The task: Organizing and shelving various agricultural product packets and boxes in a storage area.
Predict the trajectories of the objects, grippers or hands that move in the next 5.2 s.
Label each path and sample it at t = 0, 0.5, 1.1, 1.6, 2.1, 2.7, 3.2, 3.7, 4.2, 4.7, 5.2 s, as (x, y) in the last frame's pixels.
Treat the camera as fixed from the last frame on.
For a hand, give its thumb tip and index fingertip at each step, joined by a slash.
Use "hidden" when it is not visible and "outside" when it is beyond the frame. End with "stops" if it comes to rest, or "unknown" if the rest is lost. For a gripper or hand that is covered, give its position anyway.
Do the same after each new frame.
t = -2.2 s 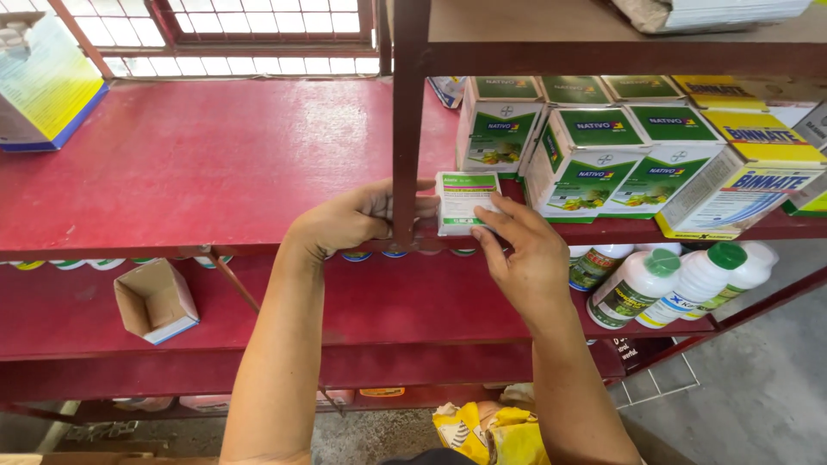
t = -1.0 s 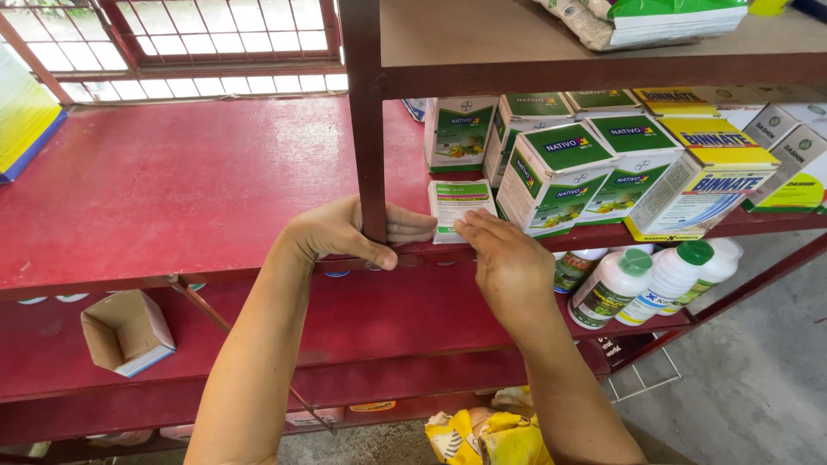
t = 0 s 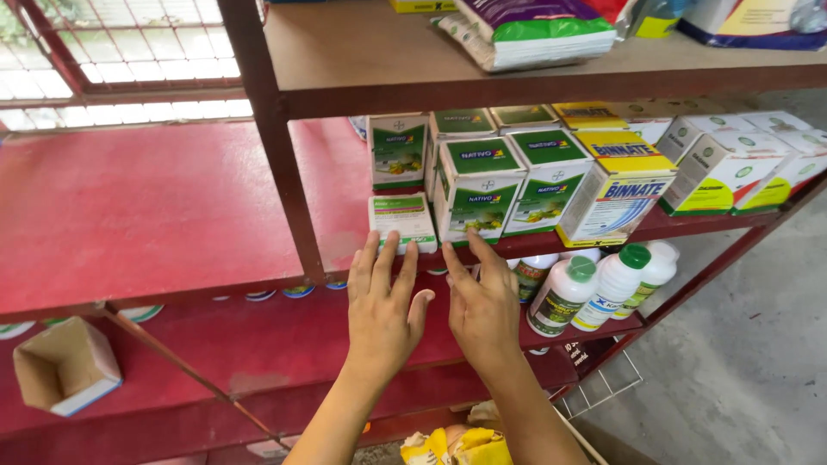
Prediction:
left hand: (428, 293)/(413, 246) (395, 310)/(392, 266) (167, 426)/(134, 401) outside outside outside outside outside outside outside outside
right hand: (452, 282)/(443, 244) (410, 309)/(411, 271) (208, 409)/(191, 371) outside outside outside outside outside outside outside outside

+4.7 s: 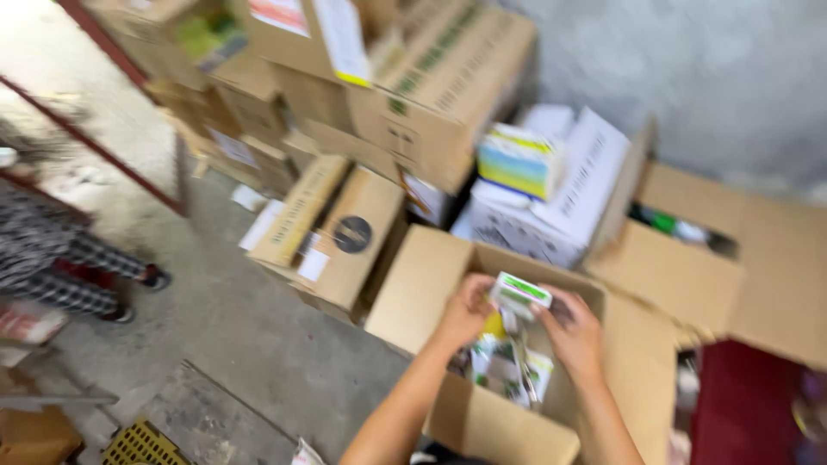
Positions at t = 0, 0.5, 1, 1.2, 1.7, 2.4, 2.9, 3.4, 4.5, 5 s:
small white and green box: (521, 294) (528, 326) (545, 326) (582, 337) (762, 457) outside hidden hidden hidden hidden
left hand: (497, 306)/(495, 284) (501, 330)/(507, 277) (517, 332)/(514, 276) (542, 340)/(545, 302) (687, 431)/(729, 407) outside unknown
right hand: (535, 308)/(542, 289) (558, 302)/(560, 282) (583, 351)/(597, 315) (607, 371)/(633, 333) outside outside unknown

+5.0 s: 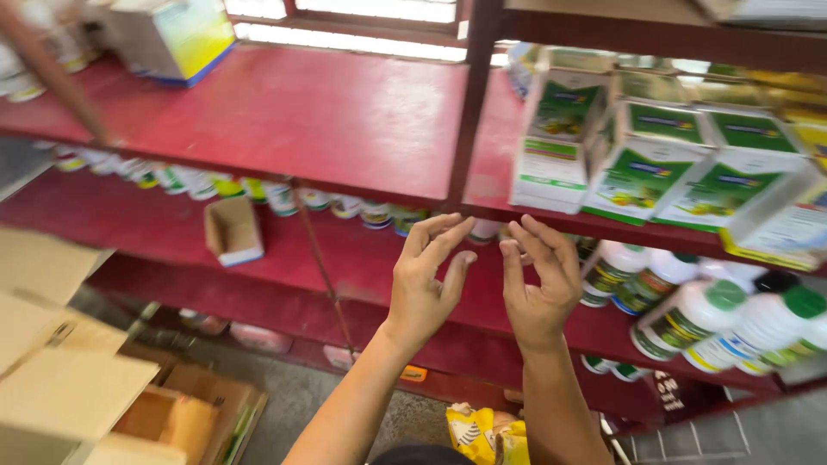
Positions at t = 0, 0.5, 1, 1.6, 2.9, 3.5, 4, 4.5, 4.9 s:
left hand: (467, 253)/(468, 218) (251, 288)/(247, 274) outside outside outside outside outside outside outside
right hand: (506, 243)/(515, 223) (310, 276)/(304, 258) (49, 399)/(18, 391) outside outside outside outside outside (38, 449)/(18, 423)

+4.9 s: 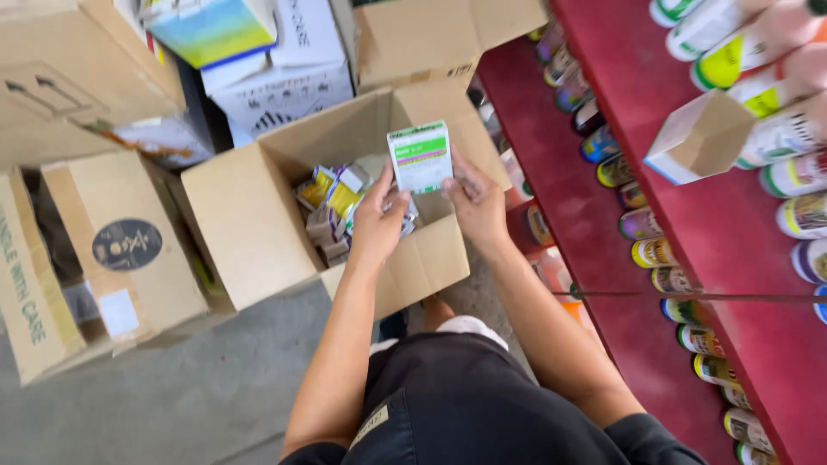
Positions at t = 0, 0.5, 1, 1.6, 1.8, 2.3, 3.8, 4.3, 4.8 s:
small white and green box: (421, 158) (499, 182) (659, 248) outside outside outside outside outside outside
left hand: (407, 195)/(390, 157) (465, 215)/(464, 160) (591, 263)/(620, 210) outside outside outside outside outside outside
right hand: (446, 181)/(453, 149) (500, 224)/(528, 178) (639, 289)/(690, 253) outside outside outside outside outside outside

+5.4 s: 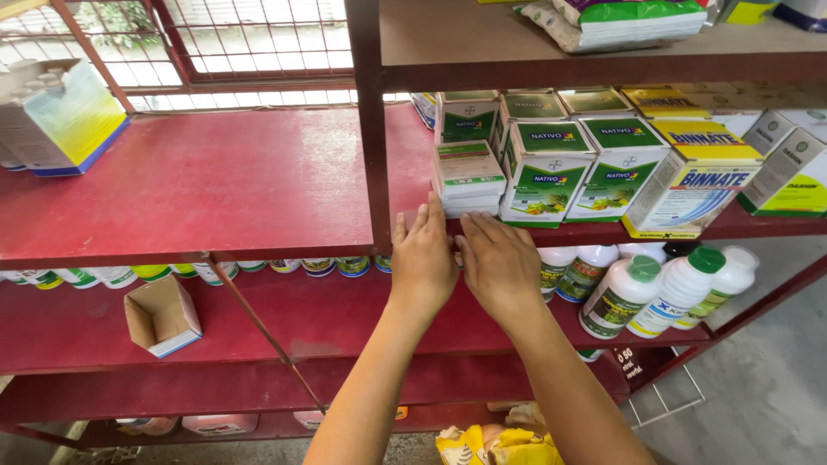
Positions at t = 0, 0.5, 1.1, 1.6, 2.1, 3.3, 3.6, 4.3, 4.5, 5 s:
small white and green box: (472, 209) (476, 205) (473, 193) (469, 190) (468, 183) (460, 181) (465, 180) (449, 185) (449, 185) hidden
small white and green box: (470, 199) (474, 196) (471, 184) (469, 179) (470, 172) (459, 172) (464, 171) (450, 172) (450, 172) hidden
small white and green box: (468, 171) (473, 171) (470, 156) (466, 152) (467, 145) (458, 148) (462, 147) (449, 149) (449, 149) hidden
left hand: (450, 242)/(429, 193) (448, 232)/(435, 185) (448, 215)/(435, 173) (441, 205)/(433, 171) (440, 204)/(435, 168) (445, 202)/(431, 162) (446, 202)/(433, 159) (349, 288)/(334, 255) (258, 325)/(221, 298) outside
right hand: (464, 241)/(465, 218) (462, 234)/(460, 210) (459, 221)/(456, 199) (457, 229)/(452, 196) (451, 223)/(453, 192) (448, 215)/(452, 177) (449, 214)/(454, 176) (384, 286)/(391, 241) (309, 322)/(307, 282) (128, 462)/(102, 433)

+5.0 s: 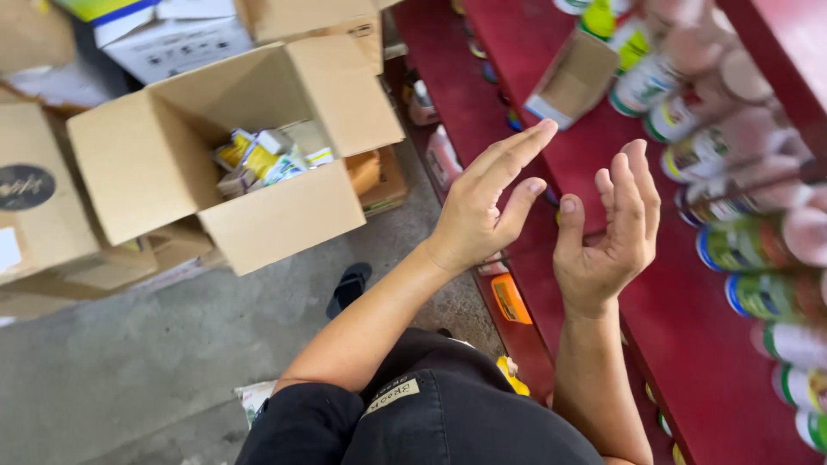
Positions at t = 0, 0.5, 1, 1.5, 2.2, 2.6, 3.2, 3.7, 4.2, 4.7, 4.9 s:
small white and purple box: (269, 141) (269, 141) (269, 141) (269, 141) (260, 154) (265, 153) (226, 130) (263, 89) (417, 140) (497, 212) (511, 247)
left hand: (539, 182)/(547, 125) (271, 131)/(246, 86) (183, 161)/(165, 142) (240, 175)/(228, 168) (255, 157)/(249, 160) (252, 156)/(265, 158) (217, 151)/(191, 122) (248, 116)/(232, 77) (373, 147)/(383, 118) (467, 245)/(491, 163) (477, 275)/(506, 205)
right hand: (573, 190)/(616, 161) (312, 141)/(301, 94) (212, 159)/(196, 111) (252, 176)/(246, 141) (269, 164)/(272, 148) (258, 152)/(272, 153) (238, 116)/(242, 112) (268, 92)/(284, 64) (447, 150)/(452, 137) (522, 234)/(538, 198) (528, 270)/(562, 237)

